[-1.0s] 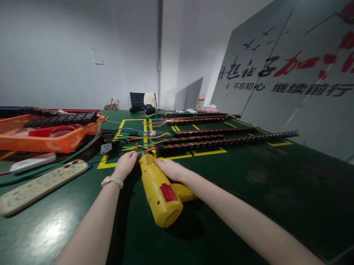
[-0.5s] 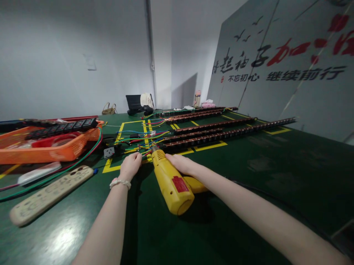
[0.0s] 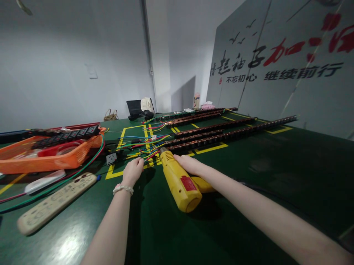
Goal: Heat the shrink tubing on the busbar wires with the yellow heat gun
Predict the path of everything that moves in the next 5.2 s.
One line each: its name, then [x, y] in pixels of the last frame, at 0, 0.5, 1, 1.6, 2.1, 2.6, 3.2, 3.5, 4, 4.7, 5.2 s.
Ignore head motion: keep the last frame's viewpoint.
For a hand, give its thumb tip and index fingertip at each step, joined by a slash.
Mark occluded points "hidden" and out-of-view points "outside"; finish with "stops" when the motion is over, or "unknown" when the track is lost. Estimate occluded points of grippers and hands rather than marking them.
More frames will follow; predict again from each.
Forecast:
yellow heat gun: [179, 180] [172, 184] [167, 189] [164, 190] [180, 179] [180, 179] [177, 180] [165, 185] [168, 185] [187, 186] [162, 189]
bunch of colored busbar wires: [148, 155] [148, 156] [148, 155] [148, 153] [148, 155] [149, 155] [147, 156] [144, 155] [144, 155] [146, 156] [140, 154]
left hand: [141, 161]/[142, 169] [142, 161]/[142, 169] [144, 159]/[144, 166] [144, 159]/[143, 166] [145, 158]/[144, 168] [146, 158]/[144, 165] [146, 160]/[142, 162] [144, 158]/[143, 160] [143, 156]/[143, 159] [143, 155]/[142, 160] [139, 155]/[143, 162]
right hand: [173, 155]/[174, 163] [167, 156]/[169, 164] [159, 159]/[162, 169] [158, 160]/[161, 169] [172, 155]/[174, 163] [174, 155]/[176, 163] [171, 155]/[171, 160] [159, 157]/[161, 165] [162, 156]/[164, 166] [176, 158]/[179, 172] [154, 160]/[158, 173]

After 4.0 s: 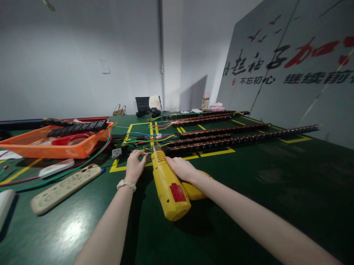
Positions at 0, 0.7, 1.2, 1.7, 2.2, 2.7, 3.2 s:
yellow heat gun: [169, 185] [188, 188] [163, 189] [162, 188] [163, 188] [158, 189] [169, 184]
right hand: [166, 156]/[167, 166] [180, 159]/[182, 173] [158, 158]/[160, 171] [159, 161]/[161, 170] [169, 174]/[165, 174] [167, 177]/[165, 173] [177, 174]/[176, 172]

